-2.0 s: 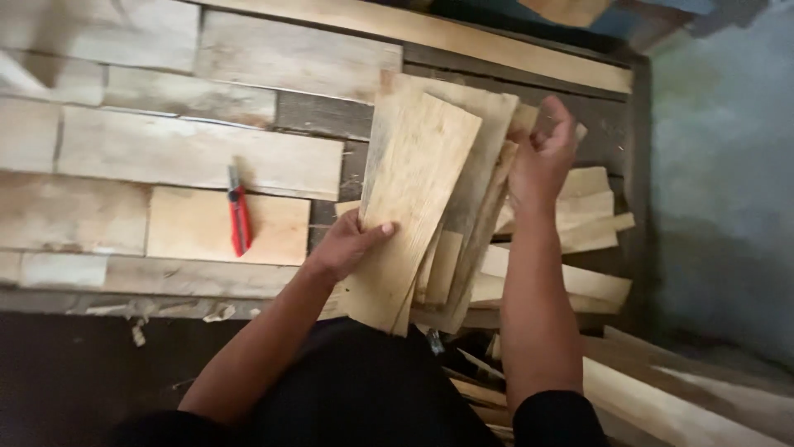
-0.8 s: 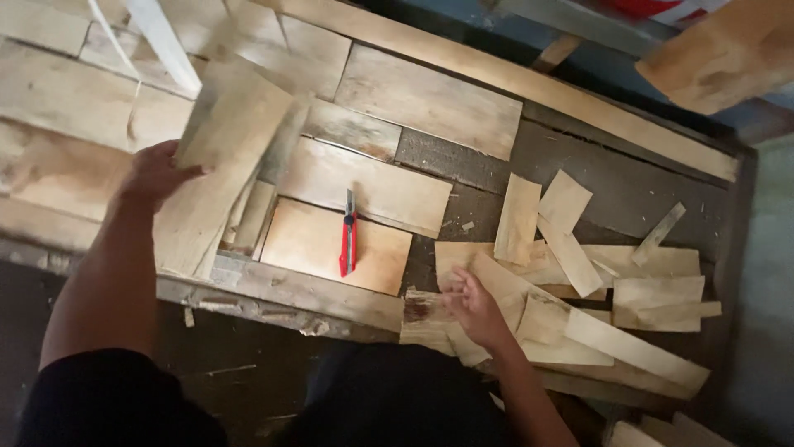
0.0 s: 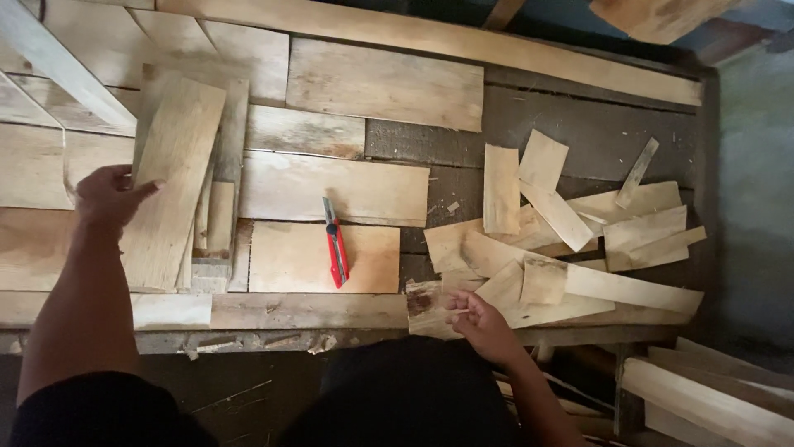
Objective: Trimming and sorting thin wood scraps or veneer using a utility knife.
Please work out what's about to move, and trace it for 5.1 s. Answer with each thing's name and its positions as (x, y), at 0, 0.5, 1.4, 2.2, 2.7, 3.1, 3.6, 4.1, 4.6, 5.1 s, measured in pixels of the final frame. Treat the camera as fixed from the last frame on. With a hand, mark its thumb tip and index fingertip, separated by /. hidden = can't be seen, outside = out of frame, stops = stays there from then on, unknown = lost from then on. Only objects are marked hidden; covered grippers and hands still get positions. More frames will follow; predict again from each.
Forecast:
long veneer strip: (595, 283) (596, 291) (625, 300) (635, 314) (670, 313) (684, 311) (691, 311) (739, 258) (504, 217) (291, 186)
long pale veneer strip: (595, 211) (595, 211) (595, 211) (634, 228) (745, 263) (634, 289) (645, 295) (689, 240) (415, 227) (218, 207)
left hand: (164, 186)/(138, 174) (259, 213)/(242, 211) (483, 256)/(483, 225) (520, 253)/(518, 259) (570, 292)/(585, 283) (525, 294)/(531, 296) (507, 306)/(518, 300) (494, 303)/(505, 286) (364, 361)/(351, 321) (203, 311)/(187, 289)
right hand: (456, 314)/(452, 295) (554, 305)/(558, 279) (641, 304)/(641, 304) (633, 313)/(631, 308) (649, 321)/(646, 310) (629, 310)/(628, 301) (638, 304)/(642, 301) (641, 274)/(663, 252) (561, 287)/(578, 259) (541, 289)/(550, 261)

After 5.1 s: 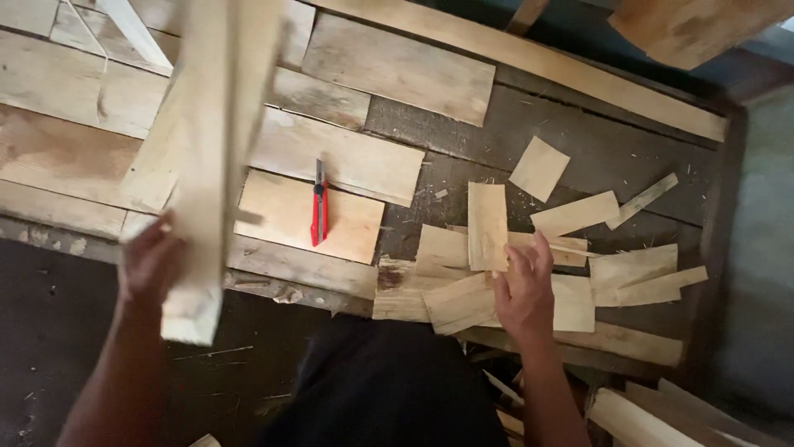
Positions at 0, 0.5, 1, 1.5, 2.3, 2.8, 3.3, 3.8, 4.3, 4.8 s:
long veneer strip: (246, 106) (232, 106) (280, 140) (280, 140) (280, 140) hidden hidden hidden hidden hidden
long pale veneer strip: (202, 137) (181, 129) (203, 132) (203, 132) (203, 132) (203, 132) hidden hidden hidden hidden
small square veneer scrap: (523, 279) (523, 279) (523, 279) (523, 279) (523, 279) (523, 279) (531, 289) (539, 299) (585, 264) (612, 235)
rectangular veneer scrap: (488, 226) (488, 226) (488, 226) (488, 226) (488, 226) (488, 226) (488, 226) (492, 234) (492, 242) (500, 240)
left hand: (178, 234)/(169, 213) (147, 208)/(131, 190) (216, 206)/(245, 183) (199, 209)/(205, 205) (412, 269)/(406, 276) (449, 271)/(441, 274) (475, 263)/(460, 258) (478, 246)/(467, 254) (479, 249)/(469, 243) (492, 263)/(479, 250)
right hand: (497, 272)/(510, 246) (518, 318)/(529, 293) (493, 313)/(496, 290) (501, 305)/(504, 278) (501, 323)/(524, 287) (539, 343)/(543, 312) (526, 290)/(528, 270) (534, 301)/(531, 278) (590, 260)/(576, 244) (600, 246)/(596, 229)

